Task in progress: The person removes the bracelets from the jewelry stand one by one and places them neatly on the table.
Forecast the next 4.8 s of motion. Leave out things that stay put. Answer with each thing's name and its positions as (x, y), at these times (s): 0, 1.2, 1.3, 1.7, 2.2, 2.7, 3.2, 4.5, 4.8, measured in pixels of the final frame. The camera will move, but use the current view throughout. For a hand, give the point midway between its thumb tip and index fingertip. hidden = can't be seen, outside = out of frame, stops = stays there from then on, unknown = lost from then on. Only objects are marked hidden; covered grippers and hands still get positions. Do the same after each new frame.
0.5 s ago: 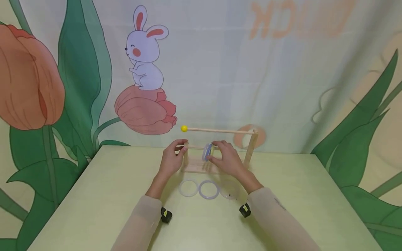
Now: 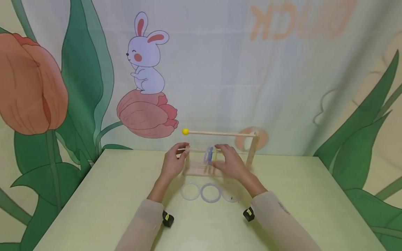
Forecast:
yellow bangle: (214, 155) (223, 158) (223, 159) (226, 161) (221, 176) (206, 191) (192, 205) (189, 211) (190, 214)
right hand: (212, 152) (218, 152) (219, 152) (224, 156) (221, 169) (207, 181) (193, 195) (191, 203) (192, 206)

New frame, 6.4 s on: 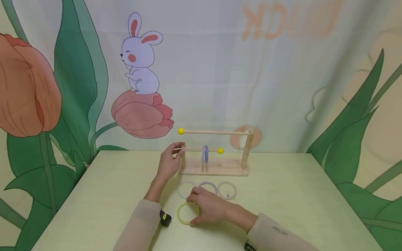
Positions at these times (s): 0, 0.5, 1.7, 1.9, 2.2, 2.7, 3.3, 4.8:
blue bangle: (207, 154) (207, 154) (207, 154) (207, 154) (207, 154) (207, 154) (208, 154) (221, 156)
right hand: (190, 206) (190, 206) (199, 157) (203, 150) (205, 145) (206, 147) (205, 151) (219, 153)

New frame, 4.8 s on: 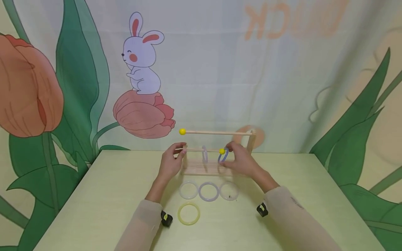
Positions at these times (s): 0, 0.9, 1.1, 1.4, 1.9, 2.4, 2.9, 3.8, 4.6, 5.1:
blue bangle: (223, 156) (217, 179) (215, 184) (213, 193) (210, 205) (210, 208) (210, 211) stops
right hand: (221, 154) (216, 176) (214, 180) (212, 188) (209, 199) (210, 201) (210, 203) (210, 205) (210, 204) (208, 201)

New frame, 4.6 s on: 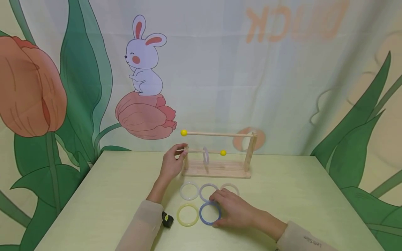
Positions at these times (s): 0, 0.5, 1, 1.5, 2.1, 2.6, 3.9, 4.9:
translucent pale lilac bangle: (206, 155) (206, 155) (206, 155) (206, 156) (207, 155) (211, 156) (221, 161) (231, 189)
right hand: (211, 206) (209, 202) (208, 172) (206, 156) (206, 154) (208, 155) (217, 156) (227, 183)

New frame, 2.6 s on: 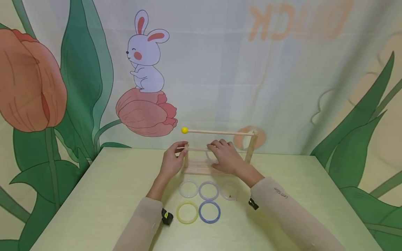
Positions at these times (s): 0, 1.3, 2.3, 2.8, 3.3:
translucent pale lilac bangle: (212, 155) (221, 159) (231, 187) (232, 206) (231, 209)
right hand: (209, 153) (217, 154) (227, 181) (228, 200) (228, 203)

